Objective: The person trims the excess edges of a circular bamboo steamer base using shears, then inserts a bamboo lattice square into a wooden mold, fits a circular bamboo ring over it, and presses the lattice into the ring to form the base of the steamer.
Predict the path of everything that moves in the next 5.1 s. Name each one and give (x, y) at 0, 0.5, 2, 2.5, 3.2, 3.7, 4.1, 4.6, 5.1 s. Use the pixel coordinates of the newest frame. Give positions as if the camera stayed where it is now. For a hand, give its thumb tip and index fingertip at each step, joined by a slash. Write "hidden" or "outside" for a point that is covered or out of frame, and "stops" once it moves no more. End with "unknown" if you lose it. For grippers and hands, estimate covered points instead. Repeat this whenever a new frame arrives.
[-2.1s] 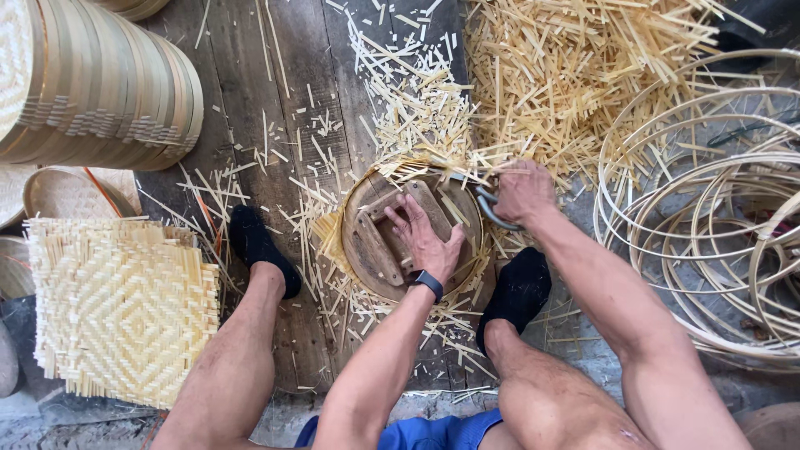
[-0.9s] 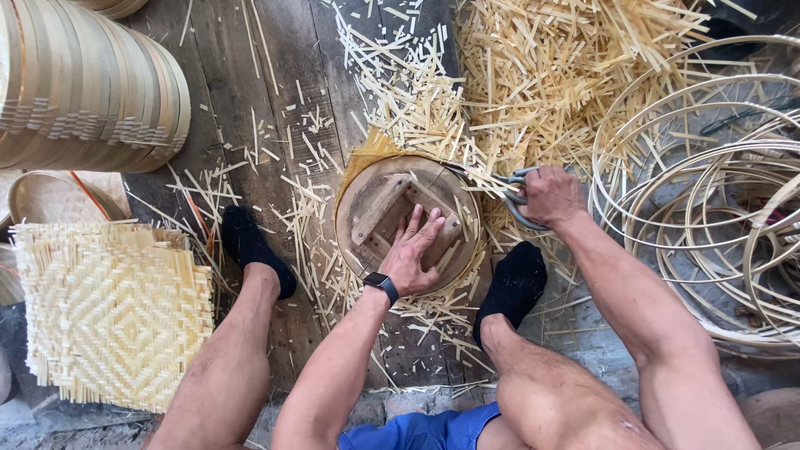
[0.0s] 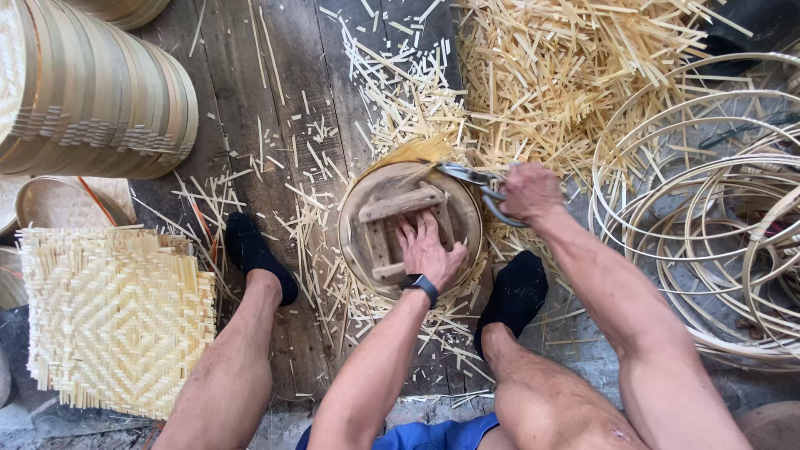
large metal shears: (482, 181) (486, 182) (532, 143) (490, 198) (525, 164) stops
round woven bamboo tray: (411, 230) (414, 233) (417, 236) (418, 235) (419, 237) (424, 238) (426, 241) (418, 246) (416, 244)
left hand: (460, 247)/(423, 208) (454, 264)/(431, 216) (446, 279)/(437, 248) (468, 247)/(440, 247) (452, 234)/(433, 246) (419, 163)/(407, 169) (427, 171)/(414, 177) (357, 219)/(356, 223) (349, 248)/(346, 255)
right hand: (502, 182)/(521, 186) (509, 193)/(522, 186) (526, 164)/(551, 171) (500, 221)/(529, 201) (530, 196)/(554, 185) (477, 209)/(484, 205) (480, 212)/(489, 212) (481, 246)/(491, 246) (481, 246)/(488, 243)

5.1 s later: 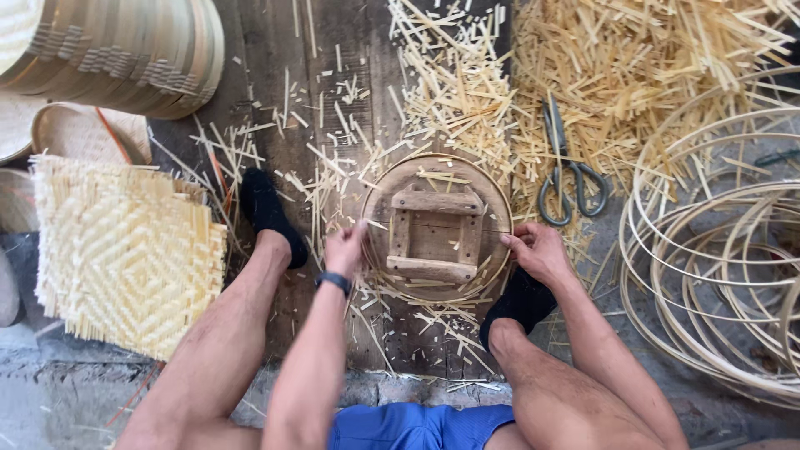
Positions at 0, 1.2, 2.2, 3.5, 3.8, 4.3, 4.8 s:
round wooden mold: (436, 229) (438, 195) (479, 209) (430, 195) stops
round woven bamboo tray: (436, 229) (438, 195) (339, 149) (346, 46) outside outside outside
left hand: (365, 223)/(361, 230) (409, 250)/(406, 251) (226, 149)/(262, 151) (300, 144)/(303, 146) (39, 41)/(60, 27) (53, 52)/(51, 27) (97, 81)/(6, 29)
right hand: (503, 239)/(510, 236) (485, 226)/(506, 203) (497, 236)/(509, 205) (519, 245)/(522, 247) (525, 243)/(527, 246) (525, 236)/(530, 238) (527, 236)/(531, 237)

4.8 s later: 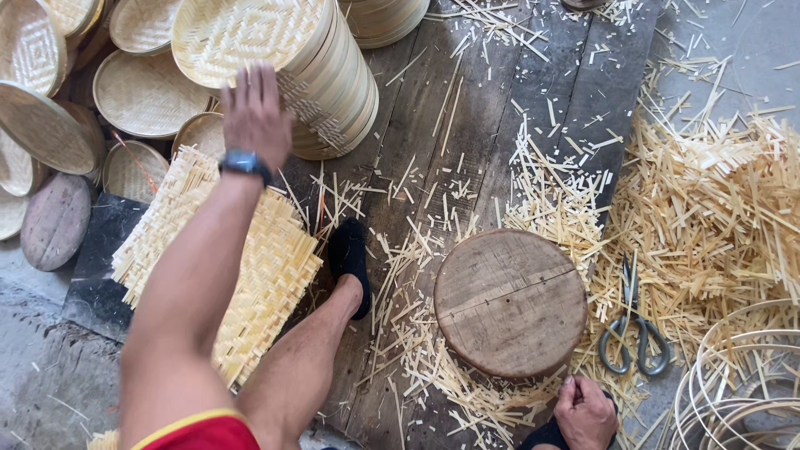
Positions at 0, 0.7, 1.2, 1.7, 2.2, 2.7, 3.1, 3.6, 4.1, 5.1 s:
square woven bamboo mat: (219, 262) (199, 264) (203, 282) (509, 324) (508, 320) (515, 318) (549, 342) (507, 312) (503, 310) (525, 352)
thin bamboo ring: hidden hidden hidden hidden hidden hidden hidden hidden outside (615, 430)
left hand: (294, 113)/(264, 59) (225, 302)/(227, 296) (120, 262)/(115, 271) (482, 417)/(488, 407) (441, 302)/(428, 286) (444, 297)/(429, 288) (526, 401)/(528, 399) (436, 295)/(425, 282) (443, 295)/(417, 262) (508, 282)/(525, 313)
right hand: (570, 379)/(572, 381) (571, 383)/(573, 381) (574, 381)/(576, 379) (604, 379)/(581, 367) (583, 362)/(591, 352) (501, 367)/(516, 329) (499, 369)/(512, 330) (511, 365)/(525, 328) outside outside

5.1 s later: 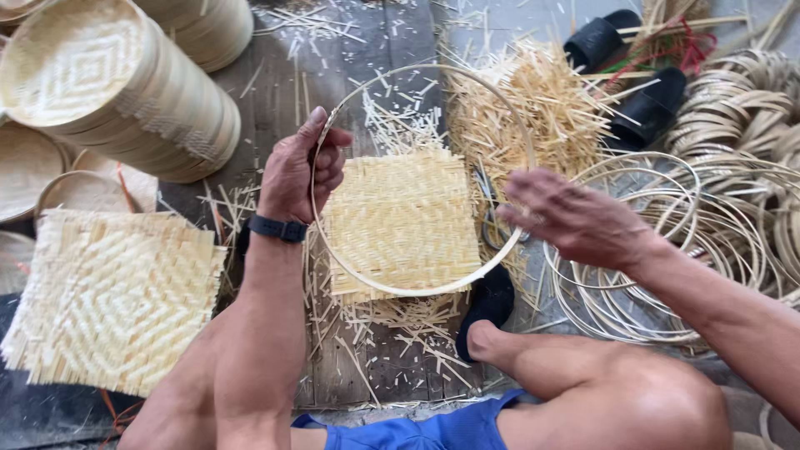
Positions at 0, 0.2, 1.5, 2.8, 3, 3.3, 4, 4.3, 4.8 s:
thin bamboo ring: (422, 180) (411, 193) (440, 235) (388, 160) (394, 184) (383, 191) (384, 201) (390, 217) (391, 214)
left hand: (313, 116)/(341, 141) (303, 143)/(326, 168) (362, 187)/(368, 212) (285, 188)/(304, 200) (284, 189)/(303, 204) (278, 194)/(294, 207) (309, 217)/(309, 211) (329, 236)/(321, 226) (330, 234)/(325, 230)
right hand: (537, 222)/(504, 201) (534, 157)/(529, 124) (390, 188)/(423, 162) (493, 141)/(483, 121) (482, 146)/(474, 124) (463, 156)/(453, 131) (453, 190)/(455, 179) (455, 207)/(457, 196) (452, 205)/(456, 198)

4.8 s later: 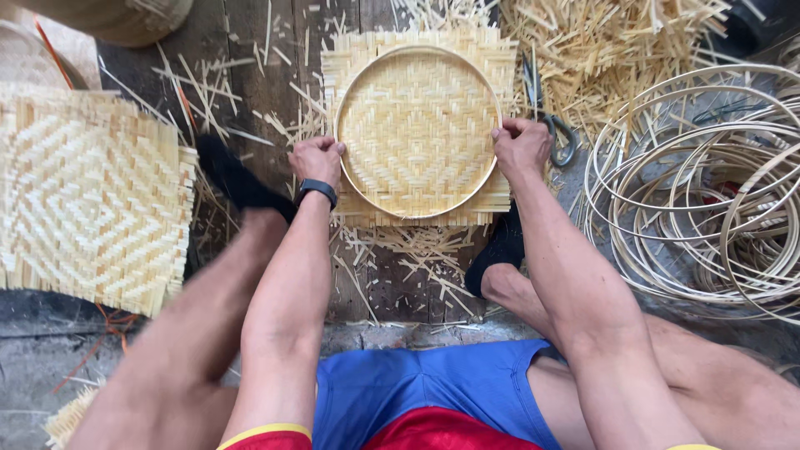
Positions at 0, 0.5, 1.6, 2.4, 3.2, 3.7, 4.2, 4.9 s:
square woven bamboo mat: (419, 127) (419, 127) (419, 129) (418, 140) (419, 137) (413, 141) (430, 100) (419, 102)
thin bamboo ring: (418, 131) (416, 137) (422, 128) (420, 128) (420, 130) (414, 139) (429, 102) (418, 105)
left hand: (339, 147)/(332, 141) (341, 150)/(335, 148) (413, 52)/(415, 39) (414, 47)/(406, 74) (385, 50)/(375, 77) (347, 69)/(346, 71) (301, 91)/(297, 97) (278, 110)/(306, 111)
right hand: (497, 130)/(504, 121) (499, 133)/(505, 125) (386, 221)/(387, 168) (435, 49)/(443, 64) (476, 74)/(470, 114) (484, 82)/(484, 107) (611, 19)/(627, 37) (534, 104)/(502, 117)

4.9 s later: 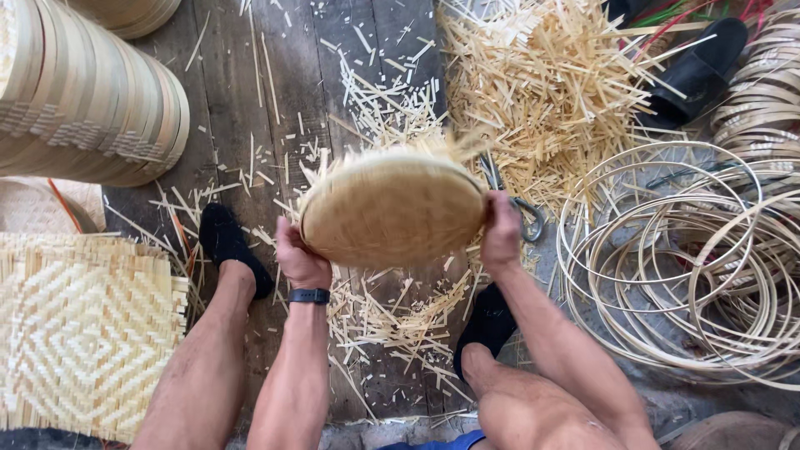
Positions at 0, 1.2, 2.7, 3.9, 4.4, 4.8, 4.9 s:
large metal shears: (502, 195) (516, 236) (479, 213) (485, 213) (480, 209) (486, 212) (484, 216)
round wooden mold: (394, 210) (406, 243) stops
square woven bamboo mat: (394, 206) (407, 242) stops
thin bamboo ring: (394, 209) (407, 242) stops
left hand: (276, 219)/(301, 215) (450, 257)/(428, 209) (421, 280)/(448, 237) (433, 277)/(423, 232) (422, 290)/(424, 243) (421, 281)/(417, 233) (441, 255)/(403, 214)
right hand: (503, 193)/(477, 203) (501, 265)/(515, 256) (496, 218)/(509, 225) (497, 222)/(515, 219) (493, 220)/(513, 218) (504, 224)/(513, 227) (498, 226)/(515, 225)

